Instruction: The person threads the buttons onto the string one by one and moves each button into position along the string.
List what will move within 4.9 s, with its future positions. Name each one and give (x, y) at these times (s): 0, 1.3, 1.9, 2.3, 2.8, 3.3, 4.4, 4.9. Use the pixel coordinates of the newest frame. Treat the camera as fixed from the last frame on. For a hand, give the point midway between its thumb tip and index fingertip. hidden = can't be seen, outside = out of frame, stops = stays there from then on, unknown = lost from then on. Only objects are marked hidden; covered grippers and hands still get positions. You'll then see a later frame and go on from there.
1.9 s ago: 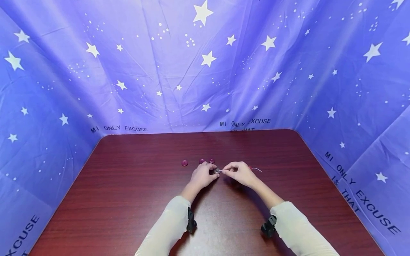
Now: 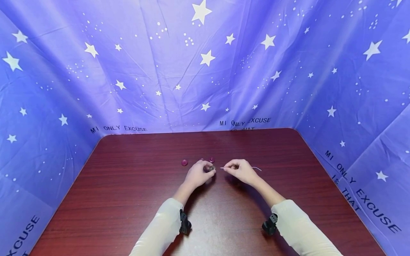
right hand: (227, 170) (225, 170) (223, 168) (224, 169) (223, 170) (222, 170) (219, 170) (218, 170)

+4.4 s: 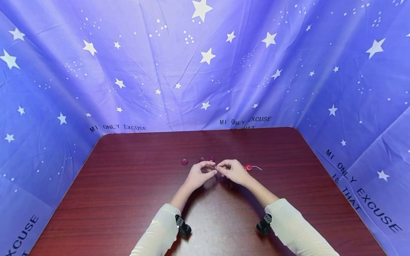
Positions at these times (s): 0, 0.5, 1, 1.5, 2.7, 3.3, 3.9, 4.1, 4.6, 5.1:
grey-brown button: (215, 167) (215, 168) (214, 168) (215, 168) (213, 167) (214, 169) (217, 169) (218, 169) (220, 170) (223, 171)

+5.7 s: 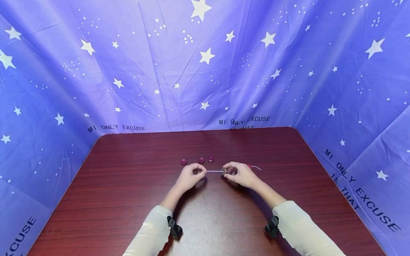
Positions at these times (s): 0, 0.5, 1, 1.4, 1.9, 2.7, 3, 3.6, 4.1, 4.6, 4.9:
grey-brown button: (224, 171) (226, 171) (229, 171) (232, 171) (236, 170) (239, 169) (239, 169) (235, 171) (235, 171) hidden hidden
thin white string: (218, 171) (219, 171) (222, 172) (224, 172) (226, 170) (228, 170) (228, 171) (227, 173) (227, 173) (224, 174) (219, 175)
right hand: (227, 173) (228, 173) (232, 173) (235, 173) (239, 172) (243, 171) (244, 171) (242, 172) (240, 170) (231, 169) (225, 170)

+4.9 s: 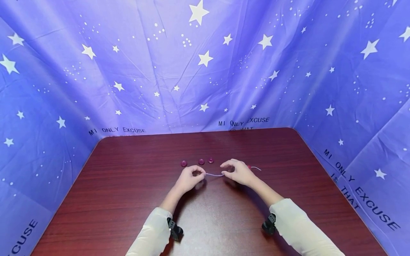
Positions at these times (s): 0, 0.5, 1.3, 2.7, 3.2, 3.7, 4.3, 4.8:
thin white string: (219, 176) (212, 175) (210, 175) (212, 174) stops
left hand: (207, 176) (209, 176) (210, 176) (195, 168) (188, 166) stops
right hand: (225, 171) (217, 174) stops

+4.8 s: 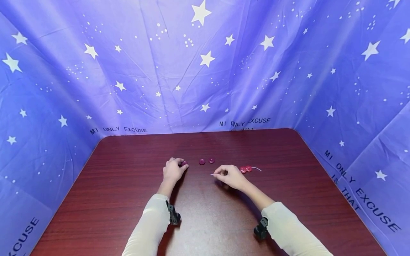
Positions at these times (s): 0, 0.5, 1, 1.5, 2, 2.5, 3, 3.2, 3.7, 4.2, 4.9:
purple button: (184, 163) (185, 163) (188, 166) (190, 165) (194, 168) (200, 170) (205, 171) (207, 171) stops
left hand: (188, 164) (189, 164) (191, 166) (193, 167) (197, 170) (203, 171) (208, 172) (209, 172) (211, 174) stops

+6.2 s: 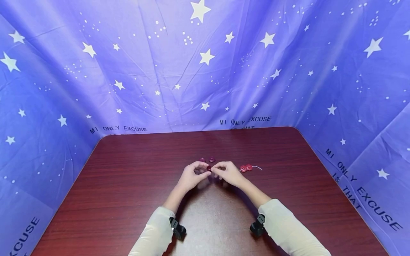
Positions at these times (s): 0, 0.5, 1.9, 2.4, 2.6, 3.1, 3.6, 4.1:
purple button: (209, 169) (211, 169) (211, 171) (216, 172) (217, 171) (221, 171) (225, 172) (230, 171)
thin white string: (211, 170) (211, 170) (214, 172) (211, 172) (212, 172) (215, 173) (217, 173) (221, 172)
right hand: (214, 171) (215, 172) (213, 174) (217, 174) (219, 174) (223, 174) (228, 174) (231, 173)

